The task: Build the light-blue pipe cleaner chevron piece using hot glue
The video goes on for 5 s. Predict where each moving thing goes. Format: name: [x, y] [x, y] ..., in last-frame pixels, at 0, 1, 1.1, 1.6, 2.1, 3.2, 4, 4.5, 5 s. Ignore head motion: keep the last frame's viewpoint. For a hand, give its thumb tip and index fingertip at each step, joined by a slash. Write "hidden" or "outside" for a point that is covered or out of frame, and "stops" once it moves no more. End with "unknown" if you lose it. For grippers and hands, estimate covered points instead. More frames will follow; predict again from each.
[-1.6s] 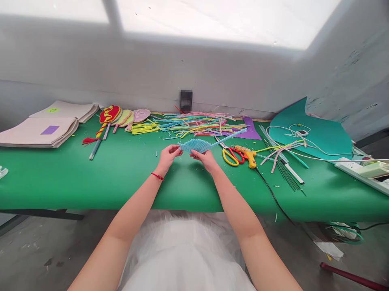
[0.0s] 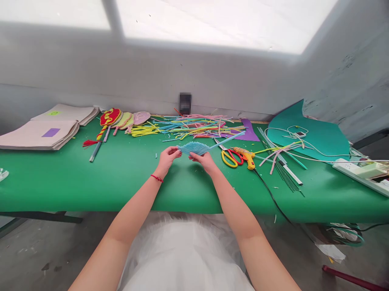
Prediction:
light-blue pipe cleaner chevron piece: [195, 148] [195, 148] [195, 148] [194, 148] [191, 150] [185, 156] stops
left hand: [181, 150]/[180, 149] [182, 149]/[180, 150] [182, 150]/[180, 150] [181, 149]/[180, 151] [180, 148]/[179, 151] [177, 152]/[178, 150] [193, 166]/[193, 154] [191, 161]/[190, 158] [190, 159]/[190, 157]
right hand: [190, 153]/[190, 154] [190, 153]/[190, 153] [190, 153]/[190, 153] [190, 153]/[189, 154] [197, 147]/[195, 149] [219, 144]/[234, 139] [208, 150]/[203, 149] [212, 133]/[211, 132] unknown

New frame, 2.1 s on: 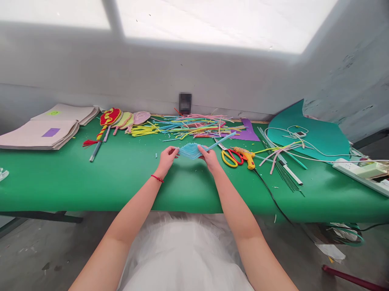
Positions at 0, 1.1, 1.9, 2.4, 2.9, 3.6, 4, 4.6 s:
light-blue pipe cleaner chevron piece: [191, 150] [185, 156] stops
left hand: [181, 148]/[179, 151] [177, 152]/[178, 150] [193, 165]/[193, 154] [191, 161]/[190, 158] [190, 159]/[190, 157] [190, 158]/[190, 154] stops
right hand: [197, 147]/[195, 149] [219, 144]/[234, 139] [208, 150]/[203, 149] [212, 133]/[211, 132] unknown

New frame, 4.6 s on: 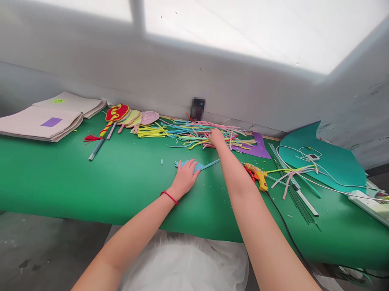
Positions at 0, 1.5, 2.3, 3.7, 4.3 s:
single light-blue pipe cleaner: hidden hidden [190, 113] [205, 164] [202, 161]
left hand: [199, 170]/[199, 164] [200, 171]/[201, 166] [200, 170]/[201, 168] [183, 162]/[181, 160] [191, 167]/[191, 163]
right hand: [210, 134]/[209, 131] [209, 132]/[205, 129] [197, 113]/[192, 111] [214, 162]/[207, 158] [209, 162]/[206, 160]

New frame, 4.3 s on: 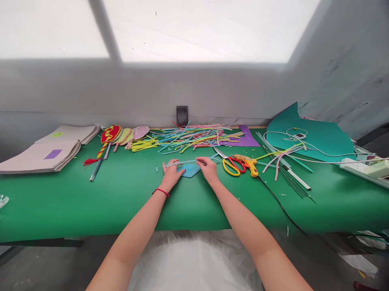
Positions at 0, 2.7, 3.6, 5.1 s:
single light-blue pipe cleaner: [192, 161] [187, 144] [195, 159] [199, 160]
left hand: [184, 169]/[183, 166] [184, 164]/[188, 159] [180, 159]/[181, 160] [185, 162]/[184, 163]

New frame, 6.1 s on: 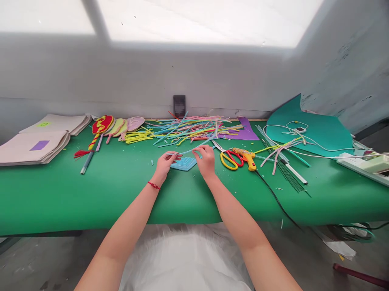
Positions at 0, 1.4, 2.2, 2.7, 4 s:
single light-blue pipe cleaner: [190, 151] [202, 161] stops
left hand: [178, 153]/[178, 154] [173, 161]/[171, 159] [178, 155]/[179, 153] [174, 152]/[175, 153] [158, 148]/[161, 152]
right hand: [194, 151]/[192, 151] [190, 155]/[188, 157] [188, 155]/[185, 158] [187, 156]/[186, 158] [190, 159]/[189, 161]

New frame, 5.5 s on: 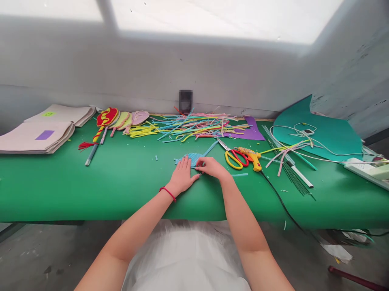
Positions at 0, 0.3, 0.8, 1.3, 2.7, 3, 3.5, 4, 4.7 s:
single light-blue pipe cleaner: [211, 171] [210, 169] [202, 166] [199, 165] stops
left hand: [200, 175]/[192, 159] [200, 175]/[192, 159] [200, 175]/[192, 160] [200, 175]/[191, 160] [179, 158]/[181, 151] [180, 166]/[180, 161] [178, 163]/[178, 160] [176, 161]/[176, 155] [179, 161]/[178, 149]
right hand: [197, 169]/[197, 168] [199, 168]/[196, 168] [197, 166]/[194, 169] [202, 162]/[199, 163] [202, 168]/[198, 156] [206, 162]/[201, 153] [206, 163]/[200, 157] [205, 164]/[199, 161] [204, 162]/[200, 161]

